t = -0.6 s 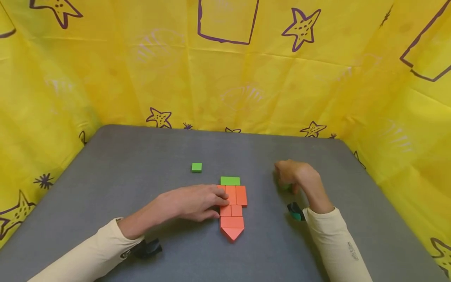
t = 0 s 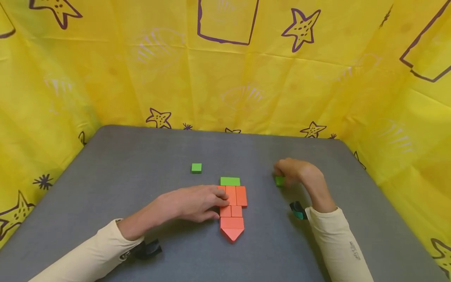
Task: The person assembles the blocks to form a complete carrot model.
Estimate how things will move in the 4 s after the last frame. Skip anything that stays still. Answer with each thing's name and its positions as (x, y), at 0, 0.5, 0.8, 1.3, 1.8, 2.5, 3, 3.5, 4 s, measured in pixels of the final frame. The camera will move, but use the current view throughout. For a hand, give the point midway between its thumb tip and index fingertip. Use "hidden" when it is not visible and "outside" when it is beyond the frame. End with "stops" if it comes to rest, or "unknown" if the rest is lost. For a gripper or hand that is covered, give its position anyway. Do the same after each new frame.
small green cube: (280, 181) (266, 175) (248, 174) (243, 177) stops
small green cube: (197, 168) (197, 168) (197, 168) (197, 168) (197, 168) (197, 168) (197, 168) (199, 168) (218, 174)
left hand: (219, 213) (220, 214) (220, 214) (221, 215) (221, 215) (221, 215) (219, 213) (201, 172) (219, 179)
right hand: (285, 180) (269, 177) (249, 176) (241, 179) (240, 179) (245, 190) (243, 195) stops

